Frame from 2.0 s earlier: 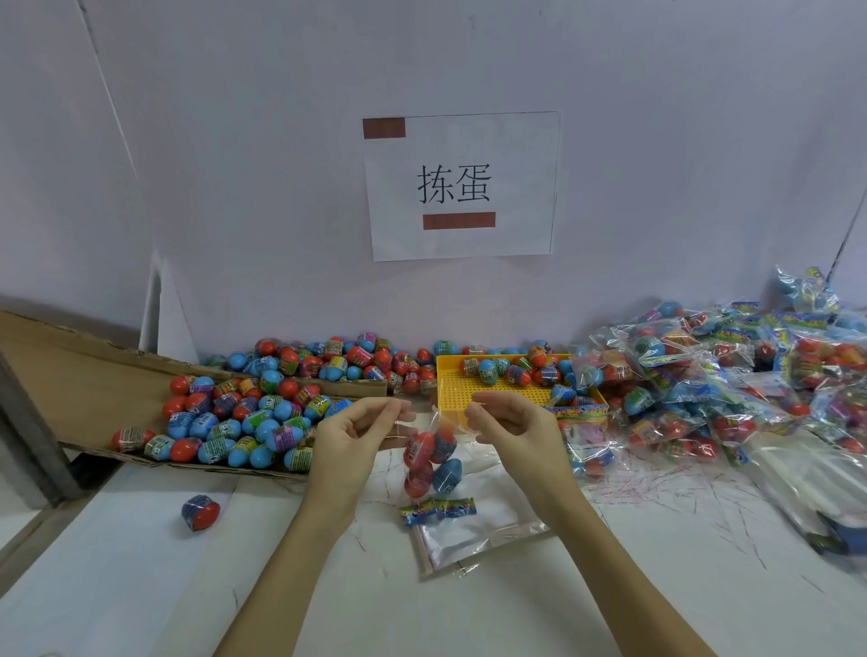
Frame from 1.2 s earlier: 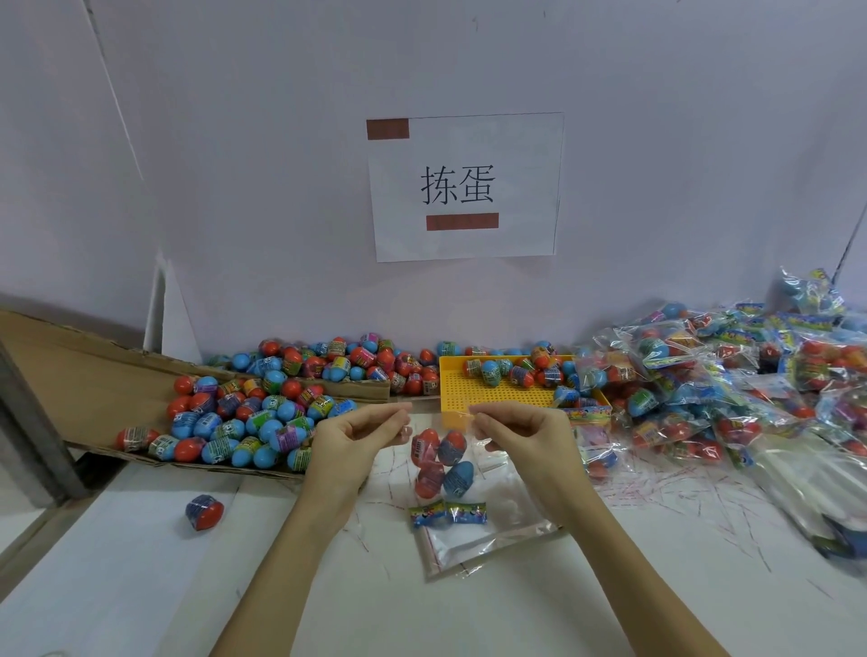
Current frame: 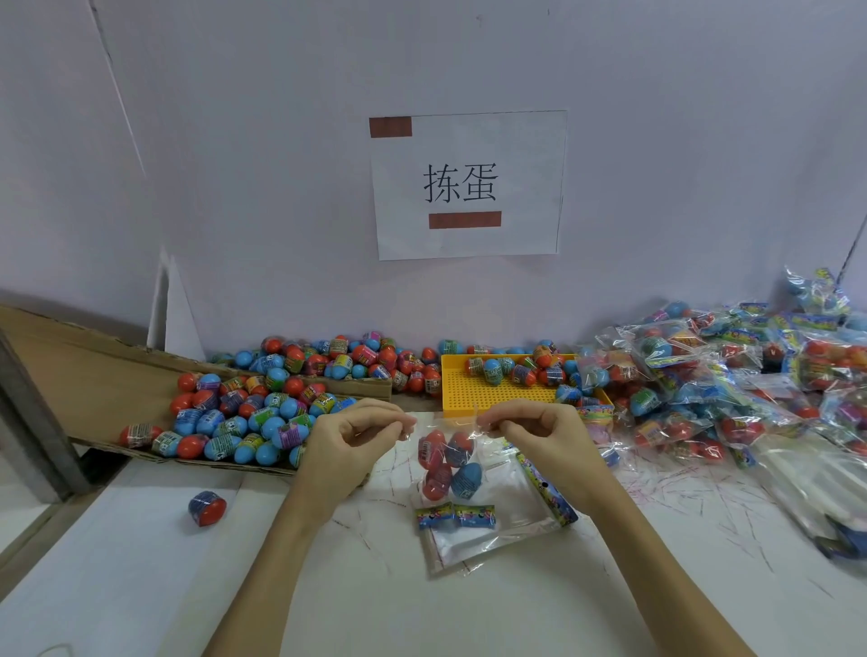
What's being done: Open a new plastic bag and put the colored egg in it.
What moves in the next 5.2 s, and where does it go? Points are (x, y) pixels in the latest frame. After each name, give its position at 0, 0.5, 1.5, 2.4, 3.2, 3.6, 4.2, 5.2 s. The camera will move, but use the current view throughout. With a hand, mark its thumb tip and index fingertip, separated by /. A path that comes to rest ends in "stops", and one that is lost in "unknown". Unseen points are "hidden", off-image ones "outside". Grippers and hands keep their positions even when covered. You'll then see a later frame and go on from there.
clear bag filled with four colored eggs: (450, 470) (454, 468) (453, 453) (454, 448) (452, 458) (435, 427) (444, 440) (459, 400)
left hand: (396, 429)/(411, 421) (416, 432)/(418, 403) (426, 412)/(427, 411) (427, 411)/(435, 411) (434, 410)/(440, 413) (406, 408)/(420, 402) (409, 399)/(418, 413) (454, 416)/(431, 401)
right hand: (503, 427)/(481, 419) (479, 424)/(479, 410) (477, 409)/(473, 422) (488, 397)/(473, 408) (482, 395)/(481, 383) (478, 411)/(464, 415) (481, 394)/(463, 434) (500, 393)/(481, 395)

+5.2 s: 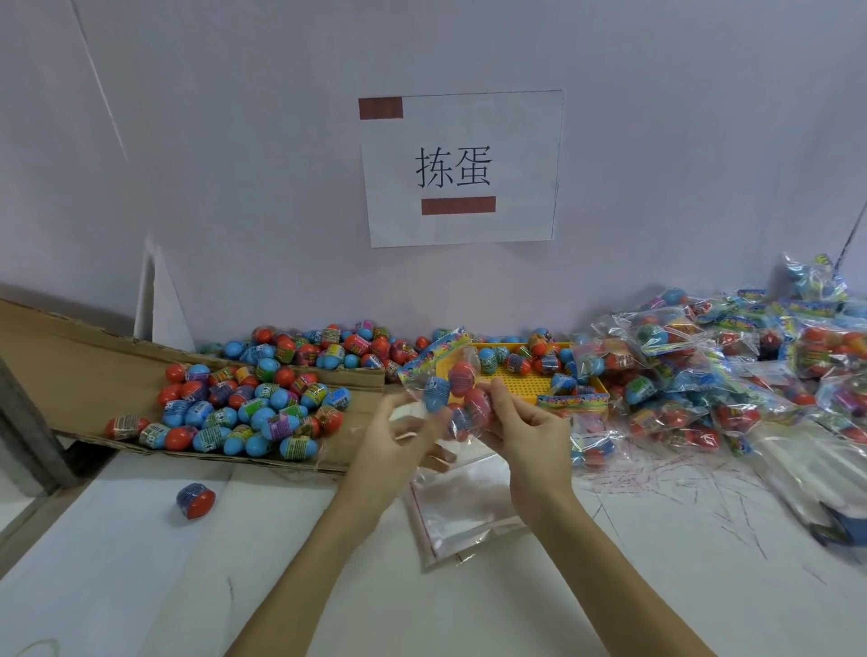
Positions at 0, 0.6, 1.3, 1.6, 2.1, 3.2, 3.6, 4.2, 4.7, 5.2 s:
clear bag filled with four colored eggs: (451, 389) (446, 382) (405, 391) (407, 400) (452, 442) (459, 460) (453, 450) (439, 442) (407, 433) (427, 415)
left hand: (446, 406)/(423, 390) (437, 416)/(442, 409) (416, 393)/(416, 386) (413, 396)/(404, 384) (450, 429)/(452, 413) (437, 409)/(445, 408) (428, 414)/(413, 425) (404, 387)/(422, 408) (365, 383)/(368, 395) (388, 384)/(378, 382)
right hand: (493, 382)/(474, 384) (488, 384)/(468, 384) (454, 392)/(419, 414) (464, 428)/(463, 412) (448, 395)/(453, 419) (468, 385)/(459, 392) (480, 382)/(475, 381) (467, 393)/(453, 420) (435, 438)/(423, 427) (462, 432)/(450, 418)

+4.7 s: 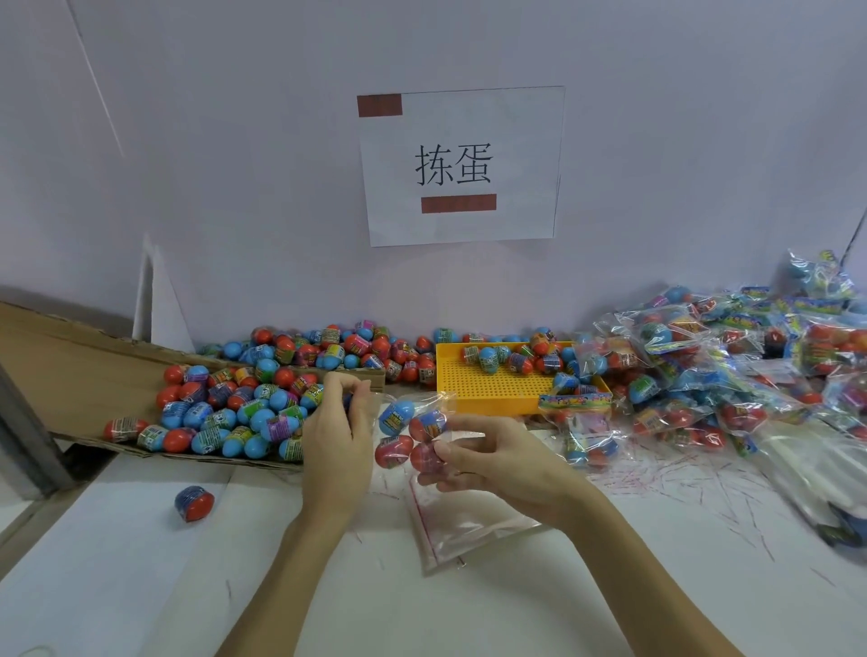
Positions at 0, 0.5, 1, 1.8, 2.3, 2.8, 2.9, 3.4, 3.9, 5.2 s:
clear bag filled with four colored eggs: (408, 433) (428, 416) (734, 268) hidden hidden hidden hidden hidden hidden hidden
new clear plastic bag with colorful header: (481, 508) (481, 508) (481, 508) (458, 409) (425, 469) (438, 466) (435, 463) (423, 456) (433, 418) (438, 412)
left hand: (365, 383)/(368, 396) (389, 384)/(378, 382) (470, 465)/(473, 428) (393, 372)/(426, 388) (408, 416)/(426, 397) (433, 439)/(436, 430) (432, 433)/(440, 427) (448, 439)/(447, 414) (427, 414)/(401, 374) (438, 420)/(422, 361)
right hand: (437, 439)/(424, 427) (464, 432)/(452, 418) (594, 343)/(582, 337) (492, 403)/(483, 403) (484, 398)/(476, 387) (473, 406)/(479, 382) (461, 403)/(460, 393) (437, 445)/(441, 448) (477, 402)/(456, 405) (457, 416)/(439, 412)

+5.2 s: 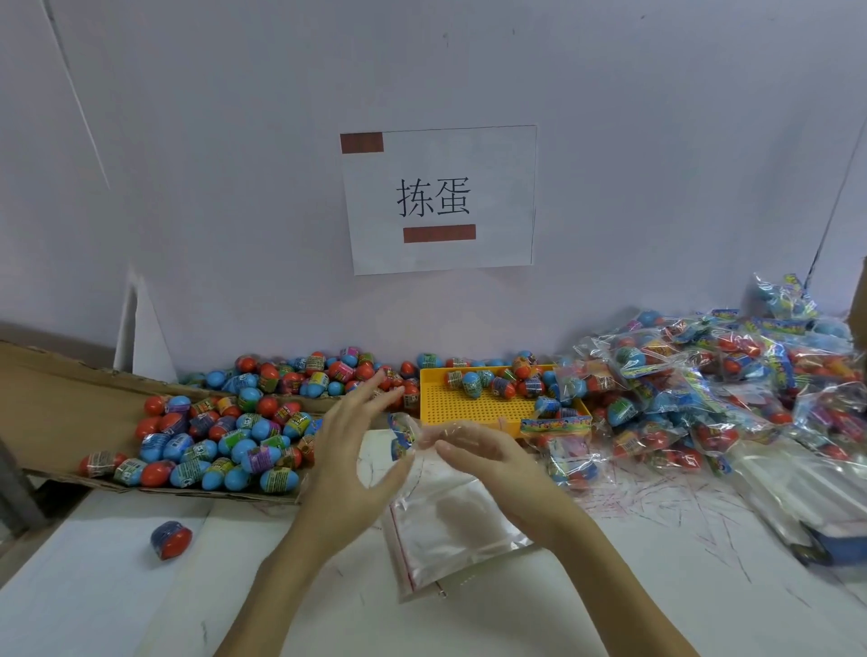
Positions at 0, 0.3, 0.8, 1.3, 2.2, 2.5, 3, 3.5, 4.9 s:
new clear plastic bag with colorful header: (417, 440) (403, 484) (382, 453) (387, 462) (390, 472) (388, 469) (376, 495) (392, 473) (398, 477)
blue toy egg: (470, 385) (470, 385) (470, 385) (466, 388) (407, 421) (388, 448) (382, 457) (376, 466) (386, 466)
red and dark blue toy egg: (501, 387) (501, 387) (501, 387) (501, 387) (501, 387) (501, 387) (501, 387) (501, 387) (440, 397)
left hand: (418, 448)/(402, 389) (428, 479)/(436, 432) (406, 451)/(389, 434) (411, 454)/(392, 436) (415, 450)/(390, 427) (415, 447)/(390, 429) (395, 452)/(389, 462) (418, 454)/(392, 448) (425, 469)/(411, 417)
right hand: (436, 444)/(419, 440) (410, 478)/(391, 480) (484, 413)/(471, 406) (463, 397)/(456, 372) (408, 428)/(403, 406) (412, 439)/(389, 422) (363, 466)/(374, 508) (438, 397)/(419, 412) (447, 409)/(436, 381)

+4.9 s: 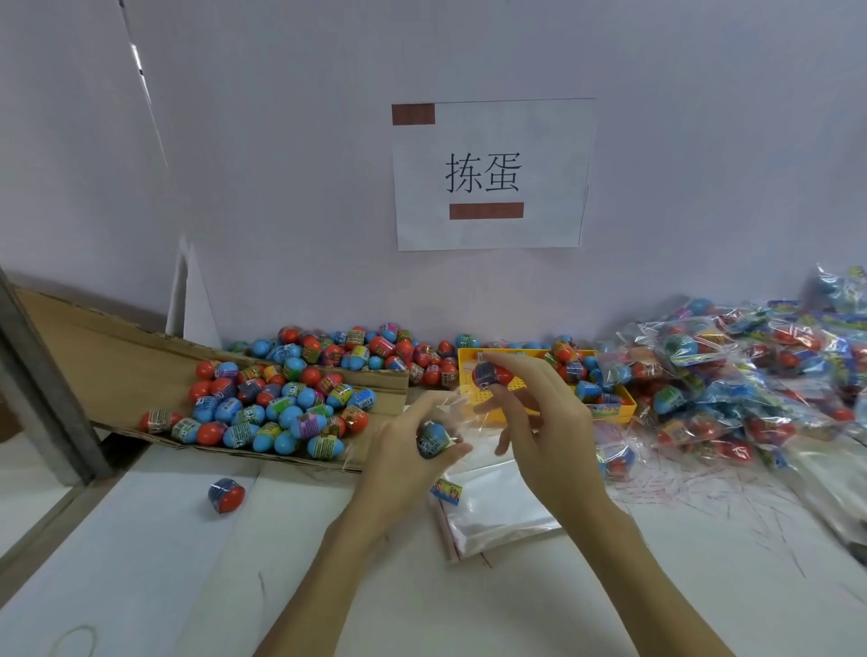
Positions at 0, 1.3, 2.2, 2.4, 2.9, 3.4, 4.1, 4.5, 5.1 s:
red and dark blue toy egg: (492, 374) (456, 416) (464, 442) (462, 441) (467, 443) (471, 446) (447, 469) (443, 466) (450, 471)
red and dark blue toy egg: hidden hidden hidden hidden (617, 400) (617, 400) hidden hidden (516, 377)
left hand: (472, 444)/(459, 393) (476, 434)/(460, 394) (495, 456)/(474, 402) (488, 451)/(464, 398) (488, 457)/(464, 399) (487, 466)/(471, 406) (475, 454)/(458, 416) (473, 439)/(449, 411) (483, 449)/(458, 414)
right hand: (500, 386)/(490, 356) (460, 421)/(454, 400) (462, 429)/(462, 436) (456, 433)/(458, 430) (462, 427)/(465, 438) (476, 416)/(477, 419) (528, 376)/(517, 367) (592, 398)/(595, 403) (504, 390)/(514, 353)

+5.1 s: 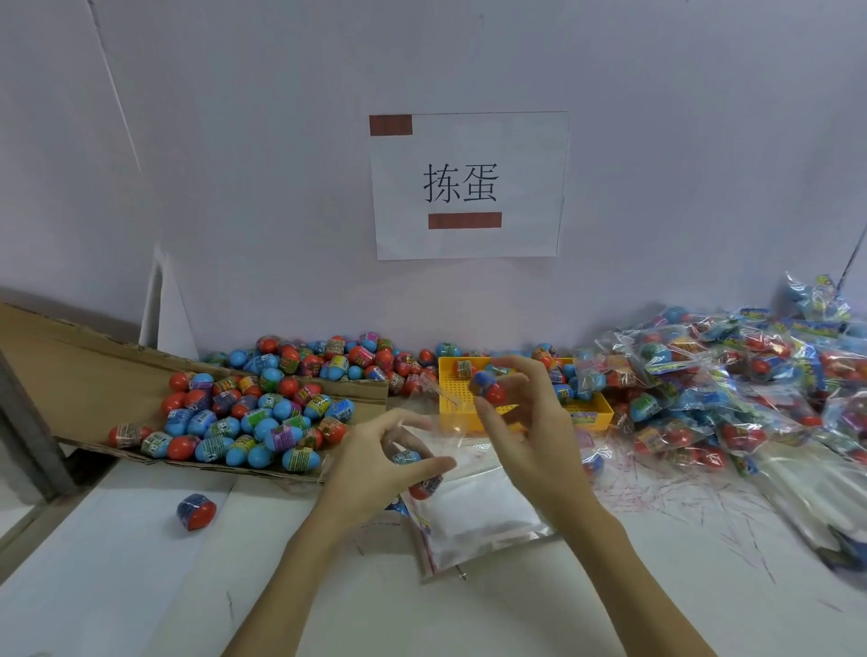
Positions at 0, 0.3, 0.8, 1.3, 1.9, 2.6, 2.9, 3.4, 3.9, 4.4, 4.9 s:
new clear plastic bag with colorful header: (417, 463) (420, 453) (419, 451) (416, 447) (417, 441) (419, 451) (418, 455) (420, 445) (420, 455) (392, 436) (401, 442)
blue toy egg: (406, 462) (411, 460) (407, 457) (403, 454) (400, 448) hidden hidden hidden (407, 476) (383, 457) (393, 459)
red and dark blue toy egg: (424, 484) (427, 483) hidden hidden hidden hidden hidden (429, 464) (433, 473) (406, 449) (414, 455)
red and dark blue toy egg: (488, 387) (454, 400) (455, 395) (464, 386) (442, 403) (418, 431) (413, 443) (415, 429) (410, 429) (369, 416) (376, 418)
left hand: (457, 461)/(434, 424) (462, 466)/(442, 423) (460, 462)/(438, 417) (454, 453)/(427, 407) (450, 441)/(425, 400) (430, 448)/(431, 414) (445, 449)/(437, 408) (449, 438)/(437, 397) (436, 434)/(436, 401) (403, 410)/(390, 389) (414, 412)/(400, 391)
right hand: (478, 400)/(488, 363) (453, 415)/(448, 378) (456, 413)/(451, 373) (461, 404)/(469, 372) (441, 414)/(447, 386) (414, 448)/(416, 427) (427, 436)/(415, 428) (468, 408)/(457, 403) (503, 398)/(487, 389) (486, 377)/(471, 359) (458, 382)/(461, 363)

